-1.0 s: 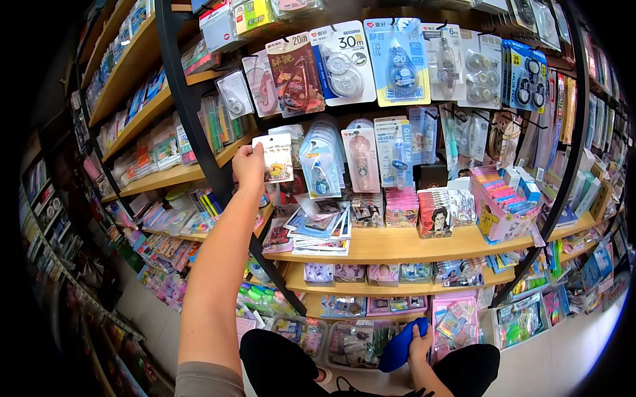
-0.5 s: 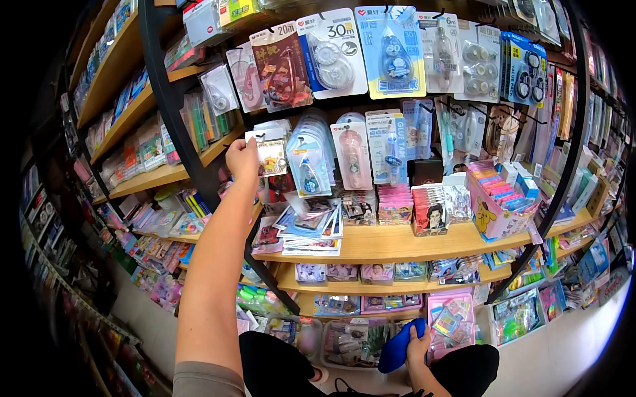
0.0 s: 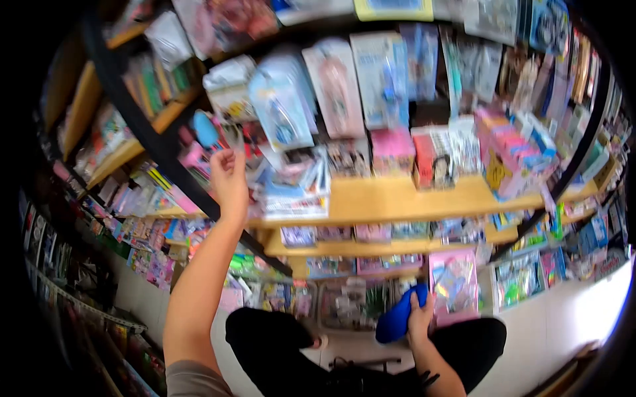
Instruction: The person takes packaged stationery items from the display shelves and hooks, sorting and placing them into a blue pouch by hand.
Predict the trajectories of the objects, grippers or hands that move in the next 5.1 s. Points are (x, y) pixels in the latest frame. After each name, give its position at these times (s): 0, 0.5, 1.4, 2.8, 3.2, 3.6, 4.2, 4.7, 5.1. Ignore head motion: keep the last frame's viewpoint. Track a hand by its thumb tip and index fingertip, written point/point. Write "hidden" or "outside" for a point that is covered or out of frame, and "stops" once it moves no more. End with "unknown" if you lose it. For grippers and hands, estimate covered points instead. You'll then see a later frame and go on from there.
blue fabric pouch: (399, 316) (399, 315) (395, 314) (398, 325) (384, 334) (392, 333) (399, 323) (394, 317) (397, 317)
small white packet with cartoon figures: hidden hidden (344, 312) (382, 327) (377, 328) (373, 329) (368, 330) (212, 134) (215, 108)
left hand: (241, 152)/(234, 153) (348, 316)/(347, 315) (345, 318)/(344, 315) (390, 321)/(396, 321) (381, 304)/(377, 303) (393, 312)/(404, 321) (365, 327)/(356, 322) (192, 127)/(195, 139) (195, 97)/(198, 107)
right hand: (412, 296)/(418, 289) (414, 295)/(417, 292) (407, 294)/(410, 291) (407, 293)/(414, 289) (388, 302)/(384, 298) (396, 300)/(398, 297) (419, 294)/(422, 291) stops

